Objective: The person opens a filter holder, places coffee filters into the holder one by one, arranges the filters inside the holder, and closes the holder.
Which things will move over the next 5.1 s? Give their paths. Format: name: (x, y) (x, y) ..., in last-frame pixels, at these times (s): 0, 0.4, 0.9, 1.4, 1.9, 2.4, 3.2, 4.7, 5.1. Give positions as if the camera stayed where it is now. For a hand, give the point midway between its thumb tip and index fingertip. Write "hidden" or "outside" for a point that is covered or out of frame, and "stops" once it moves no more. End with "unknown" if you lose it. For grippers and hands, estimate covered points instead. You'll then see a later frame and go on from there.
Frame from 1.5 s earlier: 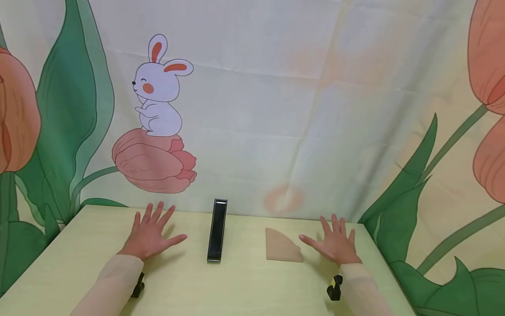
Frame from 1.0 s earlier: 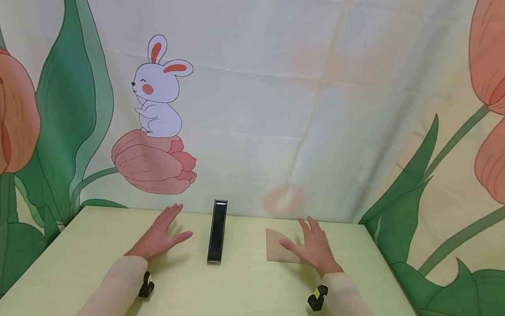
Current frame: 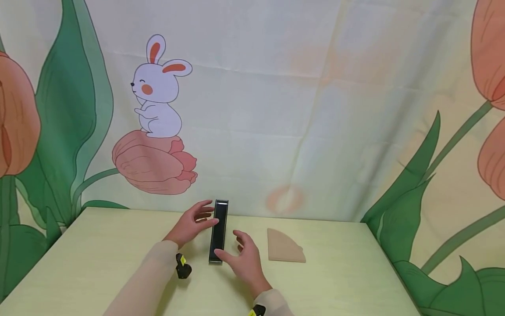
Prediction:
dark filter holder with clear hinged lid: (219, 233) (219, 233) (218, 233) (219, 233) (220, 233) (225, 235) (222, 256) (207, 271) (206, 270)
left hand: (214, 204) (221, 206) (224, 205) (226, 207) (224, 206) (224, 210) (215, 242) (203, 262) (202, 261)
right hand: (223, 230) (219, 227) (215, 227) (214, 229) (215, 230) (221, 235) (225, 252) (215, 263) (214, 263)

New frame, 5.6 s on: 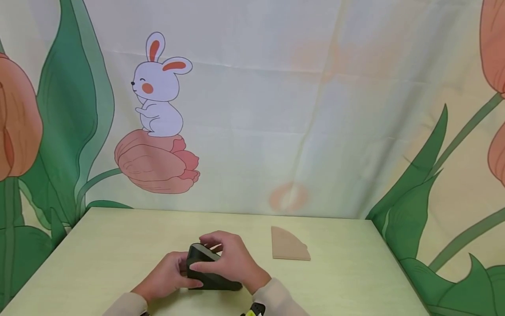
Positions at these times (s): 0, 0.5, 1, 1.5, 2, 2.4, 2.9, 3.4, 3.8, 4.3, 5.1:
brown paper coffee filter: (288, 245) (288, 245) (288, 245) (288, 245) (288, 245) (288, 245) (288, 245) (279, 241) stops
right hand: (196, 243) (205, 238) (243, 236) (260, 244) (264, 247) (269, 236) (282, 224) (281, 231) stops

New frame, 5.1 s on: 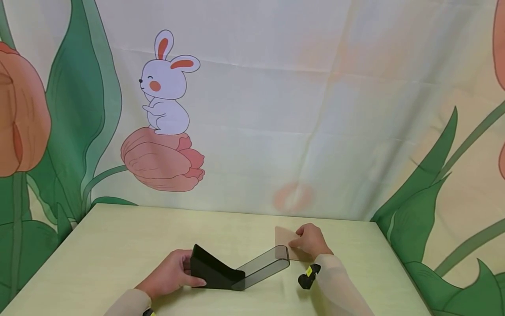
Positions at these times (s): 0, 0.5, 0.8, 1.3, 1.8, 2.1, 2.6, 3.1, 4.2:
brown paper coffee filter: (287, 241) (287, 241) (287, 241) (287, 241) (287, 240) (286, 240) (289, 240) (292, 238) (282, 230)
right hand: (283, 230) (283, 230) (282, 230) (282, 230) (282, 230) (283, 232) (283, 229) (286, 227) (277, 219)

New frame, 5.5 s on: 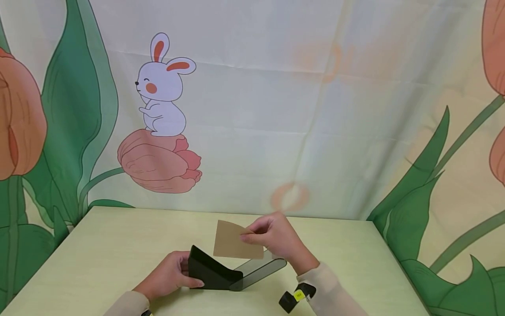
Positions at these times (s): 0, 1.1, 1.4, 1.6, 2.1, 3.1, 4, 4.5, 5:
brown paper coffee filter: (234, 241) (215, 259) (214, 262) (213, 263) (210, 266) (211, 265) (213, 265) stops
right hand: (237, 229) (219, 245) (215, 251) (214, 254) (214, 262) (213, 254) (218, 251) (254, 213) (277, 219)

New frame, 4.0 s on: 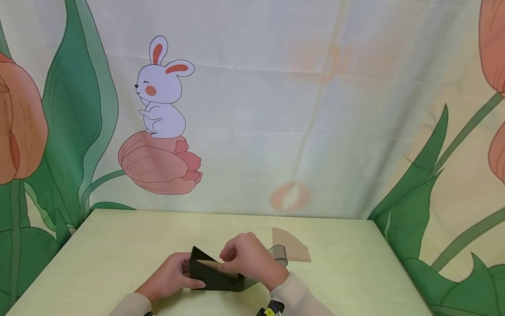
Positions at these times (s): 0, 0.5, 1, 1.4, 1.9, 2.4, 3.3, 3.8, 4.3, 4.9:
brown paper coffee filter: (290, 247) (290, 247) (290, 247) (285, 242) (284, 241) (284, 241) (284, 240) (284, 238) (288, 239) (288, 238)
right hand: (218, 252) (255, 213) (277, 220) (281, 228) (280, 232) (280, 232) (279, 231) (281, 235) (283, 232) (284, 228)

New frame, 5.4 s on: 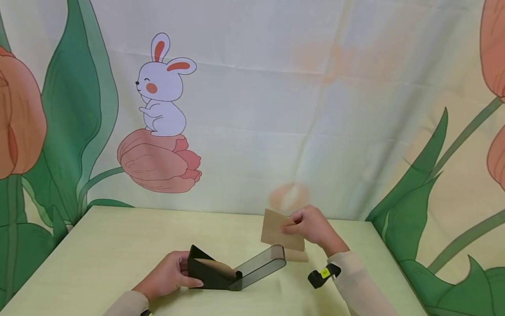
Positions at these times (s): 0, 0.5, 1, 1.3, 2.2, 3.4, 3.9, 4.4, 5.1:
brown paper coffee filter: (279, 231) (267, 225) (250, 228) (241, 230) (222, 245) (212, 255) (211, 260) (211, 263) (208, 263)
right hand: (275, 224) (265, 220) (252, 224) (245, 225) (224, 236) (219, 249) (218, 251) (216, 255) (212, 255)

